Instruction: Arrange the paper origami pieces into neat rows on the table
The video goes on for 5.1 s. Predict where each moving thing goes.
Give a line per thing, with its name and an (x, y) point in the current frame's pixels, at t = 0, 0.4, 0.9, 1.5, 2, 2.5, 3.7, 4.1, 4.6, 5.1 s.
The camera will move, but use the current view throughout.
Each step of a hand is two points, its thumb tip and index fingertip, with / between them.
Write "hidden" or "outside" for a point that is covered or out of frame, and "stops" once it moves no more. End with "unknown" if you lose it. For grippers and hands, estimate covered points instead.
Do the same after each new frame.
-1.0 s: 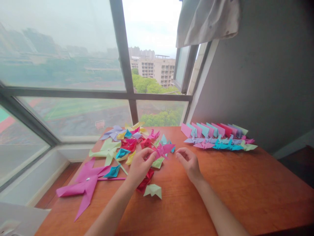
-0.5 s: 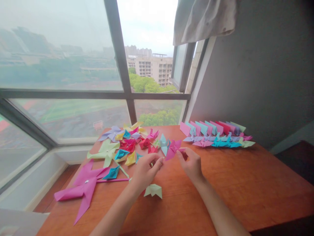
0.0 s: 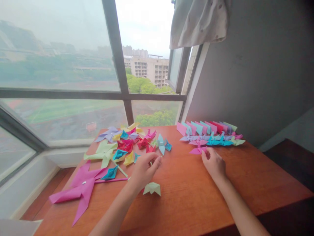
red paper crane: (151, 149) (151, 149) (151, 149) (151, 149) (148, 152) (148, 145) (170, 163) (165, 153) (167, 157) (168, 157)
left hand: (161, 159)/(160, 166) (161, 159)/(160, 166) (160, 158)/(159, 166) (143, 150)/(143, 154) (145, 152)/(145, 156) (149, 151)/(149, 155) (168, 167)/(166, 172) (160, 157)/(159, 163) (162, 161)/(163, 165) (164, 163)/(164, 167)
right hand: (203, 152)/(205, 154) (199, 151)/(201, 154) (198, 150)/(200, 152) (183, 148)/(183, 150) (156, 150)/(154, 148) (159, 149)/(158, 150) (175, 158)/(174, 156) (182, 151)/(182, 151) (167, 162)/(168, 157) (168, 161)/(167, 159)

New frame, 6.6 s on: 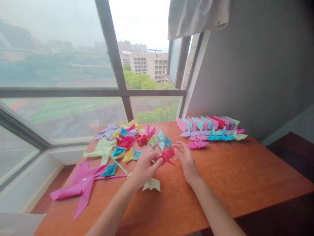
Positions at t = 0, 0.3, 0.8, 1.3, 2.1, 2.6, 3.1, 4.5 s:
red paper crane: (167, 156) (167, 155) (159, 150) (167, 151) (210, 145) (209, 144) (209, 144) (212, 144)
light blue paper crane: (161, 140) (161, 140) (161, 140) (161, 140) (161, 140) (161, 140) (161, 140) (154, 140)
left hand: (163, 159)/(162, 165) (163, 157)/(162, 162) (155, 149)/(153, 157) (163, 156)/(161, 162) (162, 156)/(162, 163) (162, 156)/(162, 164) (163, 157)/(162, 164) (152, 150)/(153, 153)
right hand: (175, 150)/(176, 143) (175, 151)/(175, 149) (184, 146)/(183, 147) (174, 153)/(174, 158) (216, 149)/(218, 152) (214, 147)/(214, 149) (213, 146)/(213, 148) (167, 139)/(165, 140)

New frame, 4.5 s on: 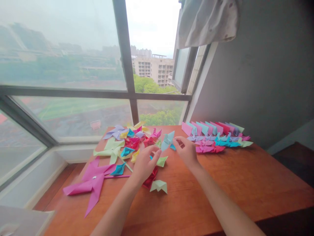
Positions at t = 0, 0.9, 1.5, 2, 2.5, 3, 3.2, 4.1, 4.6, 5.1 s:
light blue paper crane: (167, 141) (176, 161) (173, 153) (176, 155) (189, 159) (237, 155) (231, 152) (229, 148) stops
left hand: (161, 151)/(161, 155) (173, 164)/(172, 167) (170, 157)/(168, 161) (170, 159)/(169, 166) (179, 167)/(176, 176) (176, 166)/(174, 174) (175, 165)/(173, 173) (175, 165)/(172, 173) (167, 157)/(166, 166) (163, 157)/(162, 164)
right hand: (174, 141)/(173, 142) (182, 161)/(181, 157) (189, 163)/(189, 159) (185, 165)/(186, 164) (194, 166)/(193, 169) (242, 159)/(243, 162) (237, 154)/(237, 156) (229, 150)/(231, 151) (213, 146)/(212, 146) (173, 141)/(171, 141)

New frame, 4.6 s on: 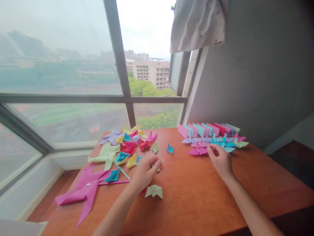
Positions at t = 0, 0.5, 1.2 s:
right hand: (208, 149)/(207, 148) (169, 144)/(167, 144) (162, 135)/(160, 135)

